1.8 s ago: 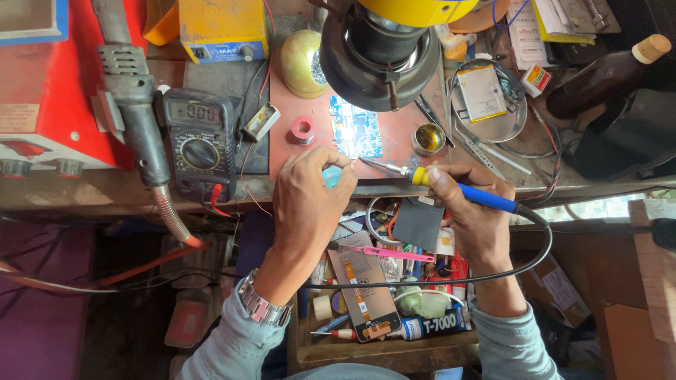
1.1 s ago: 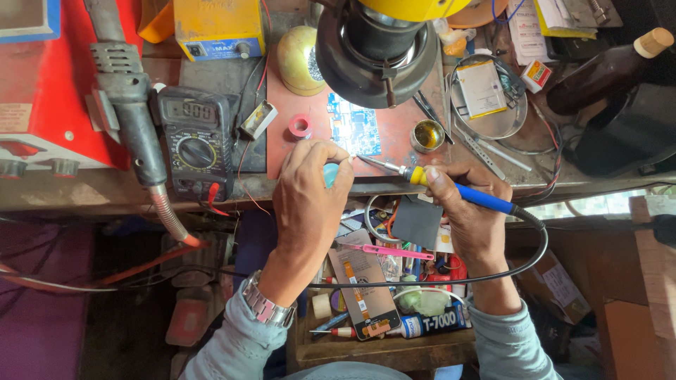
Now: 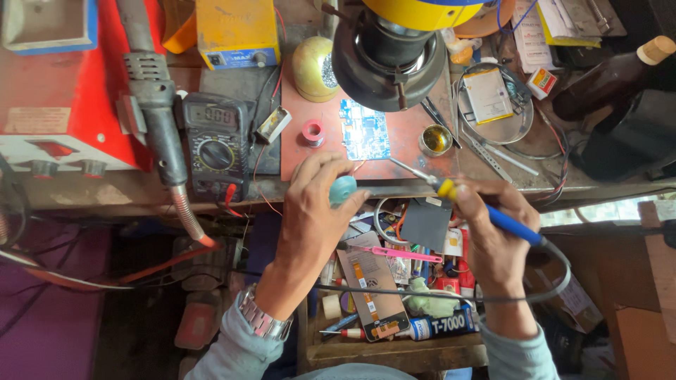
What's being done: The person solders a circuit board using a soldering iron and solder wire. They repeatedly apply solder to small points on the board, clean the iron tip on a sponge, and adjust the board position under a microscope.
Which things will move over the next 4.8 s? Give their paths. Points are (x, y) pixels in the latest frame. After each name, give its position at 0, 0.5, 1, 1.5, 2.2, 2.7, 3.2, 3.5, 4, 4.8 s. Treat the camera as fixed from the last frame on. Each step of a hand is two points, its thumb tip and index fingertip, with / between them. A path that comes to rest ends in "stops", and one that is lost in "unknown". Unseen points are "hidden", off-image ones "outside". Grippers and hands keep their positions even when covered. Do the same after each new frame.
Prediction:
blue and yellow soldering iron: (465, 198) (391, 257) outside outside outside outside outside hidden hidden hidden
teal solder wick spool: (342, 190) (332, 200) (332, 200) (332, 200) (332, 200) (332, 200) (332, 200) (333, 201) (335, 196) (337, 191)
curved metal tweezers: (486, 158) (486, 158) (486, 158) (486, 158) (486, 158) (486, 158) (486, 158) (486, 158) (486, 158) (504, 156)
left hand: (364, 194)/(350, 165) (226, 253)/(210, 236) (171, 308)/(166, 286) (175, 294)/(163, 276) (211, 265)/(203, 254) (206, 288)/(198, 270) (352, 204)/(336, 178) (358, 196)/(343, 169) (355, 195)/(341, 170) (434, 185)/(410, 134)
right hand: (465, 192)/(464, 187) (367, 272)/(397, 242) outside outside outside (189, 284)/(180, 264) (499, 238)/(510, 221) (493, 166)/(504, 148) (509, 132)/(511, 116) (515, 161)/(512, 151)

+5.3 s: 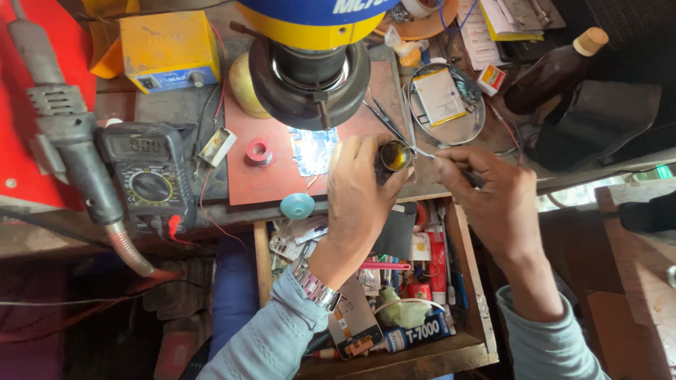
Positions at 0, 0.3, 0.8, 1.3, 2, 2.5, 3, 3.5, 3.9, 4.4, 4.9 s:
curved metal tweezers: (449, 165) (439, 174) (439, 177) (452, 172) (355, 193) (357, 195) (360, 196) (468, 160) (471, 167) hidden hidden
left hand: (410, 173)/(391, 139) (411, 178)/(391, 142) (410, 178)/(391, 144) (411, 177)/(386, 146) (316, 204)/(285, 182) (304, 194)/(293, 188) (304, 195)/(293, 190) (314, 201)/(302, 189) (309, 223)/(296, 209) (241, 304)/(226, 303) (245, 293)/(238, 291)
right hand: (444, 166)/(444, 154) (429, 171)/(430, 157) (429, 175)/(429, 162) (448, 169)/(446, 163) (343, 188)/(345, 178) (345, 190)/(346, 180) (352, 192)/(353, 181) (474, 163)/(476, 154) (469, 172)/(478, 160) (256, 296)/(232, 292) outside

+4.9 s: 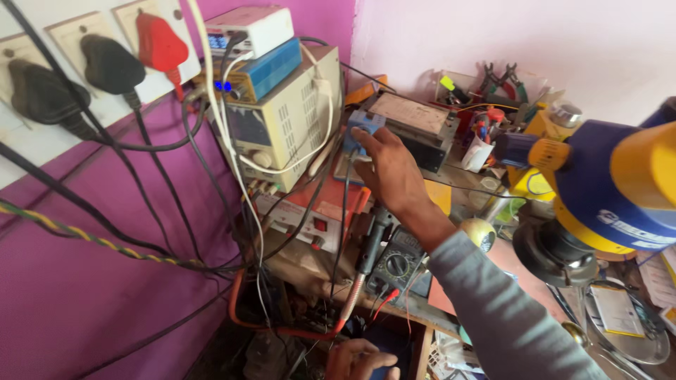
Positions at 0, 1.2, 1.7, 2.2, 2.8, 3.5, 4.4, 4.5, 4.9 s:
blue and yellow soldering iron: (358, 141) outside (666, 329) outside (534, 287) (517, 276) (526, 282) (516, 278) (510, 270)
left hand: (397, 362)/(392, 357) (466, 347)/(461, 328) (474, 337)/(471, 306) (490, 254)/(497, 214) (461, 250)/(484, 217) stops
right hand: (358, 166)/(354, 130) outside outside/(660, 316) (665, 378)/(649, 365) (532, 290)/(536, 282) (515, 277)/(519, 269) (520, 283)/(524, 271) (508, 273)/(514, 260) (503, 265)/(511, 251)

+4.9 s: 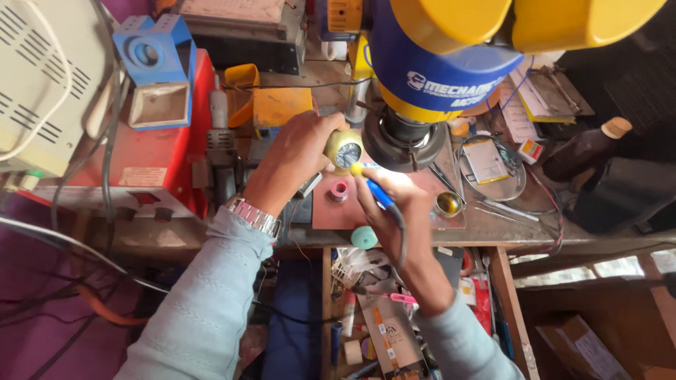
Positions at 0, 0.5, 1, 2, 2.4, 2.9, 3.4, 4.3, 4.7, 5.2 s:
blue and yellow soldering iron: (367, 180) (365, 184) (363, 184) (479, 248) (459, 228) (450, 230) stops
left hand: (332, 163)/(342, 129) (330, 164)/(336, 130) (331, 165)/(341, 130) (329, 178)/(338, 144) (374, 224)/(367, 217) stops
right hand: (358, 177)/(364, 159) (359, 188)/(362, 173) (354, 185)/(358, 168) (463, 248)/(473, 224) (449, 229)/(452, 220) (442, 230)/(444, 222) stops

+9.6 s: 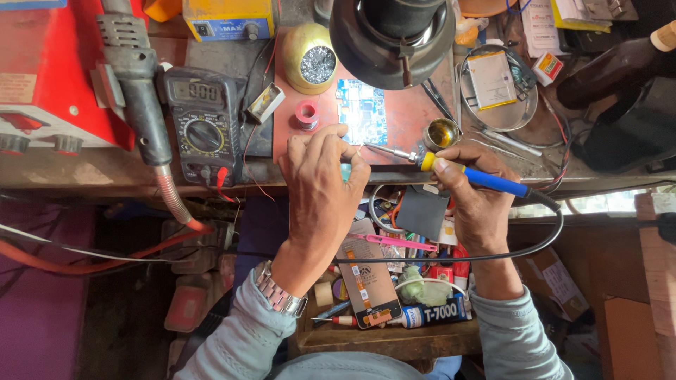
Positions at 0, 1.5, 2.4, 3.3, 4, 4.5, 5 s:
blue and yellow soldering iron: (449, 169) (446, 168) (446, 167) (449, 169) (457, 170) (501, 221) (467, 281)
teal solder wick spool: (345, 171) (344, 170) (345, 171) (345, 171) (345, 177) (322, 227) (312, 240)
left hand: (361, 160)/(349, 157) (359, 159)/(349, 152) (359, 158)/(350, 156) (359, 158)/(350, 157) (362, 165)/(353, 162) (340, 218)/(329, 208) (307, 245)/(294, 224)
right hand: (442, 166)/(443, 156) (437, 165)/(439, 156) (437, 165)/(439, 156) (438, 165)/(442, 157) (450, 166)/(452, 155) (501, 212)/(503, 204) (438, 277)/(462, 254)

